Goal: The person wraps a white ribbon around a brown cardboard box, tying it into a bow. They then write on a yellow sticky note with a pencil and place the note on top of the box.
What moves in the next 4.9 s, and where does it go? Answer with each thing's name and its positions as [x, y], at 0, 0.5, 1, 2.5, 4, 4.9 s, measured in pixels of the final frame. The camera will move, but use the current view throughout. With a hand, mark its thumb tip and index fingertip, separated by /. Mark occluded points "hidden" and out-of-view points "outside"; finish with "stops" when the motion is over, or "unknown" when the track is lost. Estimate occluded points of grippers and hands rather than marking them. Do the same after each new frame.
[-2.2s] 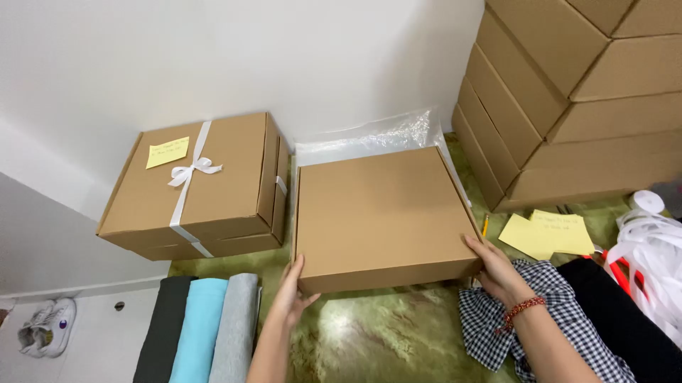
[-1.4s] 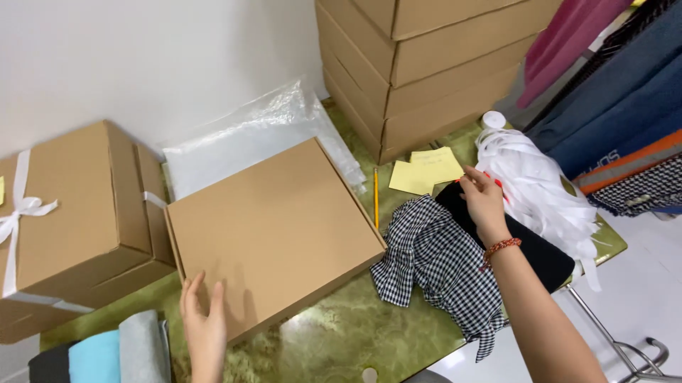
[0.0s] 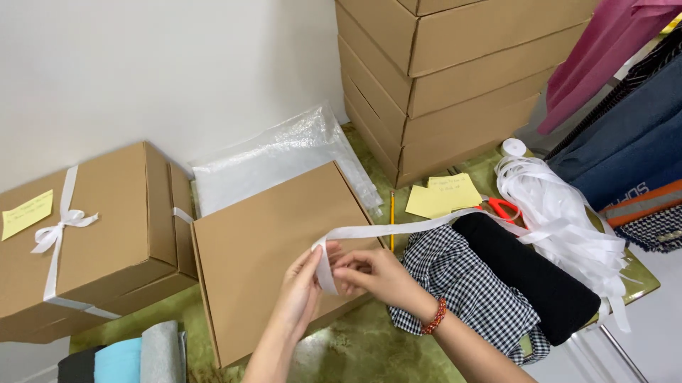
length of white ribbon: [410, 227] [328, 242] [331, 246] [288, 321] [283, 299] [251, 324]
left hand: [320, 250]/[336, 246] [199, 285]/[213, 287] [202, 284]/[216, 270] [295, 284]/[310, 285] [279, 284]/[288, 269] [274, 305]/[282, 302]
right hand: [335, 275]/[330, 273] [358, 227]/[355, 222] [372, 232]/[368, 225] [304, 306]/[292, 309] [302, 275]/[289, 281] [271, 282]/[271, 279]

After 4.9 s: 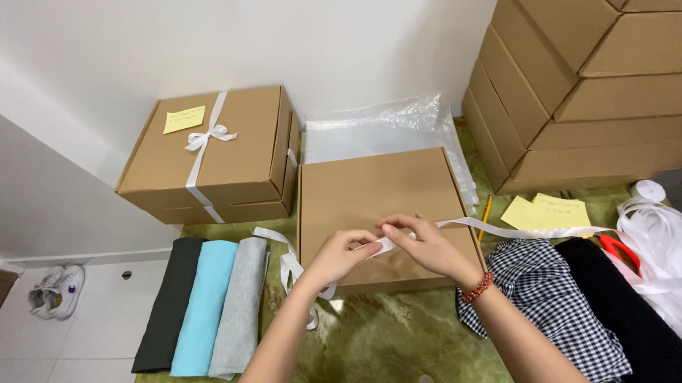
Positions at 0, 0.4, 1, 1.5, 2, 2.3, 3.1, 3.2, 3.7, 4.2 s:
brown cardboard box: [386, 216] [386, 216] [386, 216] [386, 216] [385, 215] [383, 215] [388, 216] [388, 216] [409, 203] [396, 155]
length of white ribbon: [384, 245] [367, 239] [382, 229] [385, 215] [384, 220] [382, 218] [389, 220] [387, 217] [387, 176] [302, 253]
left hand: [380, 247]/[385, 248] [348, 242]/[352, 243] [316, 231]/[305, 240] [305, 220]/[300, 230] [297, 221]/[292, 235] [296, 221]/[296, 234] [297, 231]/[304, 240] [294, 229]/[296, 230] [289, 211]/[298, 217] [288, 189]/[293, 196]
right hand: [384, 226]/[378, 226] [384, 235]/[385, 246] [445, 224]/[460, 234] [464, 203]/[466, 215] [470, 208]/[474, 221] [469, 208]/[467, 216] [473, 216]/[473, 221] [473, 218]/[462, 219] [511, 212]/[506, 200] [507, 164]/[499, 183]

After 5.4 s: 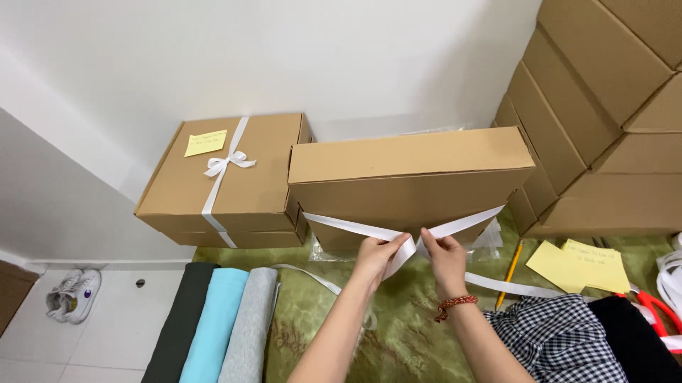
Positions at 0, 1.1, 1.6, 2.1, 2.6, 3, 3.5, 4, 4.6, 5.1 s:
length of white ribbon: [400, 240] [384, 233] [391, 233] [414, 236] [421, 229] [408, 233] [403, 229] [401, 232] [392, 232] [391, 234]
left hand: [413, 235]/[405, 237] [424, 245]/[416, 236] [398, 247]/[402, 233] [404, 236]/[407, 226] [396, 229]/[395, 235] [395, 236]/[398, 233] [391, 228]/[387, 242] [389, 229]/[385, 240] [380, 232]/[382, 237] [373, 233]/[376, 240]
right hand: [422, 231]/[426, 240] [394, 235]/[401, 233] [403, 238]/[402, 240] [476, 254]/[472, 259] [558, 250]/[540, 252] [546, 266]/[539, 268] [528, 255]/[524, 256] [415, 232]/[421, 224] [405, 219]/[409, 219] [492, 208]/[480, 216]

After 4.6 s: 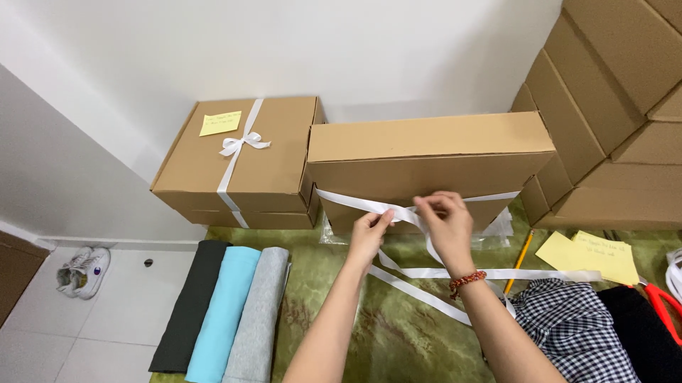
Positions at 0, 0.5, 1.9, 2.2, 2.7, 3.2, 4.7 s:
length of white ribbon: [403, 214] [402, 217] [399, 217] [391, 225] [389, 221] [406, 212] [411, 221]
left hand: [391, 214]/[392, 219] [384, 215]/[386, 223] [401, 221]/[397, 211] [399, 211]/[398, 208] [395, 206]/[394, 203] [389, 215]/[389, 209] [405, 255]/[411, 246]
right hand: [417, 201]/[421, 201] [504, 194]/[491, 201] [411, 220]/[413, 221] [402, 231]/[403, 233] [398, 226]/[401, 227] [429, 214]/[430, 215] [418, 220]/[418, 218]

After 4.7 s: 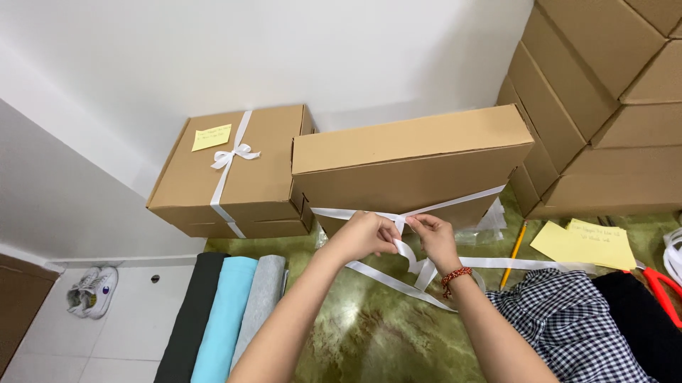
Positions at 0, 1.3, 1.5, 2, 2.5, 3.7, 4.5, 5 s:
length of white ribbon: [399, 221] [404, 195] [403, 191] [402, 195] [402, 206] [398, 210] [402, 209] [400, 202]
left hand: [392, 255]/[398, 246] [415, 17]/[420, 26] [410, 24]/[411, 30] [400, 31]/[389, 47] [383, 117]/[386, 104] [403, 178]/[384, 176] [409, 155]/[395, 161] [397, 139]/[384, 146]
right hand: [408, 219]/[408, 218] [407, 234]/[409, 234] stops

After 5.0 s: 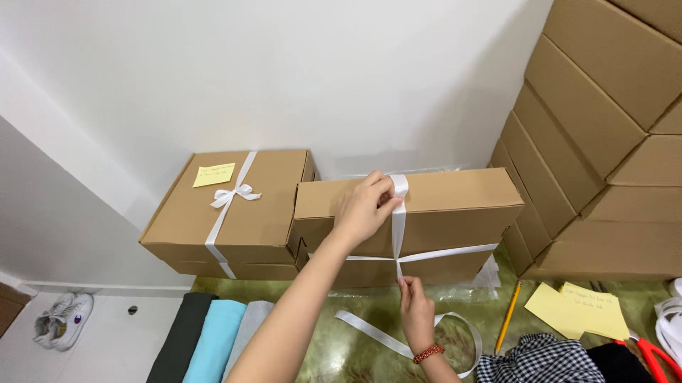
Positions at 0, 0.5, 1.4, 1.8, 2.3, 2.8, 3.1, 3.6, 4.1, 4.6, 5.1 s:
brown cardboard box: [405, 223] [405, 223] [405, 223] [403, 222] [398, 199] [361, 239] [380, 290] outside outside outside outside
length of white ribbon: [397, 256] [396, 256] [395, 253] [393, 256] [377, 234] [325, 280] [311, 358] [342, 373] [347, 361] [362, 380] [373, 382]
left hand: [398, 198]/[385, 204] [397, 195]/[402, 186] [407, 230]/[403, 171] [412, 231]/[406, 181] [375, 185]/[367, 129] [285, 238]/[292, 150] [258, 353]/[275, 225] outside outside outside outside
right hand: [402, 284]/[402, 284] [399, 281]/[400, 282] [393, 291]/[387, 292] [391, 291]/[386, 293] [400, 288]/[395, 296] [414, 286]/[402, 293] [427, 280]/[405, 288] [433, 302]/[402, 311] [384, 302]/[369, 293] [380, 315]/[370, 308] [378, 331]/[372, 325]

